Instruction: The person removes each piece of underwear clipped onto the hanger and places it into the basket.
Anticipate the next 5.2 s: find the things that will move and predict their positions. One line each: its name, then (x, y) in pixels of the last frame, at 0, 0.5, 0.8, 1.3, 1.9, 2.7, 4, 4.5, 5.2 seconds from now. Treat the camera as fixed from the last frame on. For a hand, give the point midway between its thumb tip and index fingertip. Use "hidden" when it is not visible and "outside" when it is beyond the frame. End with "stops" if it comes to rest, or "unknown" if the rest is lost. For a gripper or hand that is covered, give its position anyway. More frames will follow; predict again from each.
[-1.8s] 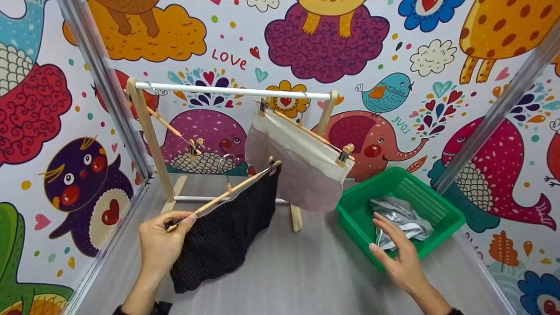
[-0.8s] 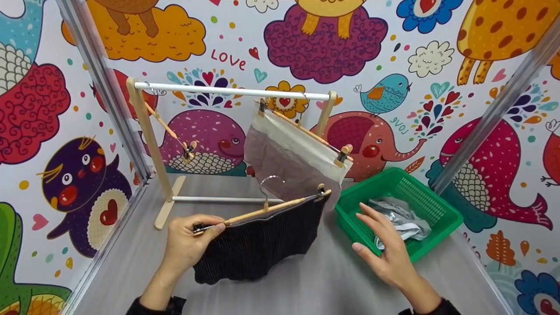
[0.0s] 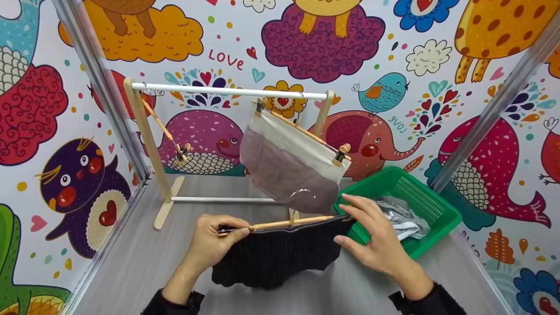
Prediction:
black striped underwear: (277, 254) (281, 259) (283, 261) (293, 264) (298, 261) (343, 284) (340, 286) stops
wooden clip hanger: (291, 222) (298, 229) (301, 231) (306, 232) (313, 229) (313, 229) (310, 233) (308, 234) (300, 233)
left hand: (249, 234) (257, 237) (260, 239) (265, 240) (261, 234) (260, 234) (271, 241) (268, 240) (260, 242)
right hand: (336, 226) (330, 233) (330, 237) (336, 238) (344, 238) (344, 239) (340, 242) (343, 242) (355, 235)

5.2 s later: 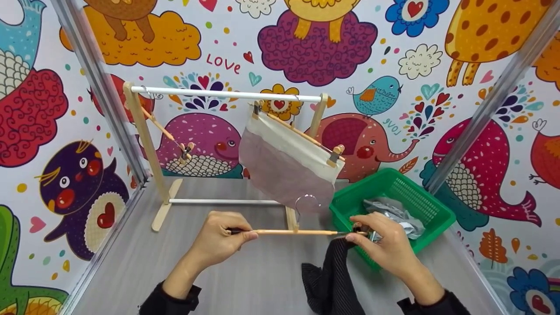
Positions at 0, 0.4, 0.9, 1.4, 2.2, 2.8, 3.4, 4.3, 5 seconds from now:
black striped underwear: (333, 283) (332, 283) (331, 282) (330, 283) (321, 283) stops
wooden clip hanger: (296, 232) (295, 232) (295, 233) (294, 234) (292, 233) (287, 231) (268, 222) (241, 209) (230, 194)
left hand: (256, 240) (256, 241) (256, 241) (254, 242) (252, 241) (246, 243) (227, 240) (202, 236) (202, 228)
right hand: (349, 234) (351, 234) (350, 236) (349, 238) (349, 238) (349, 232) (345, 242) (329, 269) (322, 286)

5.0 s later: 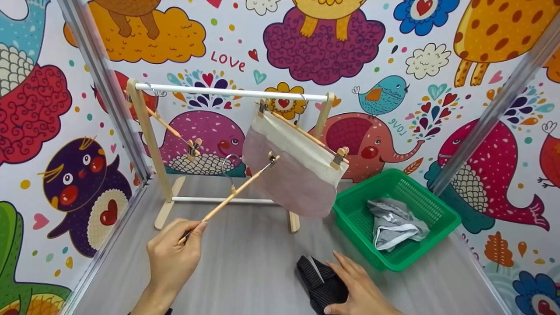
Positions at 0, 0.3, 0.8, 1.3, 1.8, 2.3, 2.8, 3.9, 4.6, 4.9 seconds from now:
black striped underwear: (322, 285) (322, 285) (322, 285) (320, 285) (322, 286) (324, 286) (330, 280) (350, 270) (366, 262) (369, 262)
wooden clip hanger: (235, 193) (231, 187) (227, 178) (225, 175) (224, 172) (224, 163) (222, 151) (220, 124) stops
left hand: (205, 228) (204, 222) (205, 214) (205, 209) (207, 206) (207, 201) (208, 185) (211, 152) stops
right hand: (325, 287) (326, 289) (325, 292) (324, 297) (326, 295) (328, 292) (333, 282) (350, 267) (366, 258) (369, 257)

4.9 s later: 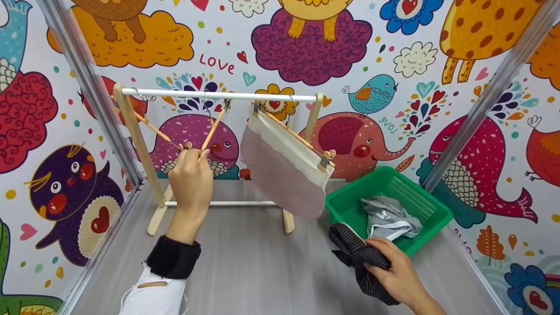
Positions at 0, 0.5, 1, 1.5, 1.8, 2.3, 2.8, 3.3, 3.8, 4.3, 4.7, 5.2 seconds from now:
black striped underwear: (361, 261) (367, 251) (377, 238) (381, 227) (382, 221) (382, 214) (381, 208) (379, 206) (368, 229) stops
left hand: (204, 155) (204, 157) (200, 153) (198, 161) (197, 168) (190, 180) (197, 197) (205, 211) (208, 219) (207, 222) (209, 221) (220, 216)
right hand: (363, 256) (372, 246) (384, 234) (392, 223) (393, 217) (394, 207) (395, 202) (393, 199) (385, 199) (368, 192) (351, 192) (333, 199)

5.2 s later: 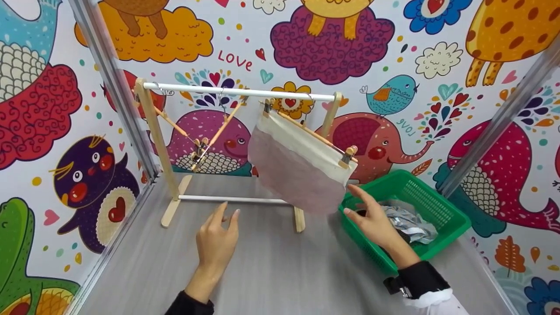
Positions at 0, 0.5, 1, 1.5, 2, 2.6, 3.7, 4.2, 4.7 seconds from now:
pink underwear with cream waistband: (299, 162) (296, 165) (297, 168) (296, 168) (297, 166) (298, 167) (285, 165) (274, 180) (267, 196)
wooden clip hanger: (308, 131) (307, 133) (307, 134) (306, 137) (300, 134) (301, 133) (286, 129) (274, 138) (273, 157)
left hand: (233, 212) (250, 208) (265, 205) (280, 199) (289, 170) (288, 158) (272, 154) (255, 169) (245, 191)
right hand: (346, 200) (336, 207) (327, 211) (320, 214) (324, 218) (328, 219) (338, 219) (340, 219) (350, 213)

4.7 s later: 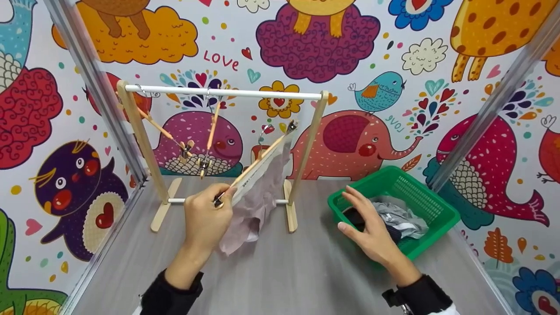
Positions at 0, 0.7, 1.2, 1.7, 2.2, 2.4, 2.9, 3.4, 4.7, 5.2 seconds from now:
pink underwear with cream waistband: (256, 197) (265, 226) (278, 243) (285, 253) (292, 260) (293, 259) (298, 255) (302, 263) (352, 279) (352, 280)
wooden clip hanger: (261, 157) (273, 186) (292, 200) (302, 215) (308, 223) (310, 224) (316, 221) (316, 221) (310, 225) (309, 228)
left hand: (233, 193) (238, 214) (253, 222) (263, 230) (267, 235) (267, 233) (262, 227) (261, 227) (277, 228) (275, 240)
right hand: (340, 212) (344, 210) (336, 208) (328, 221) (332, 230) (334, 231) (340, 229) (341, 230) (336, 233) (335, 235)

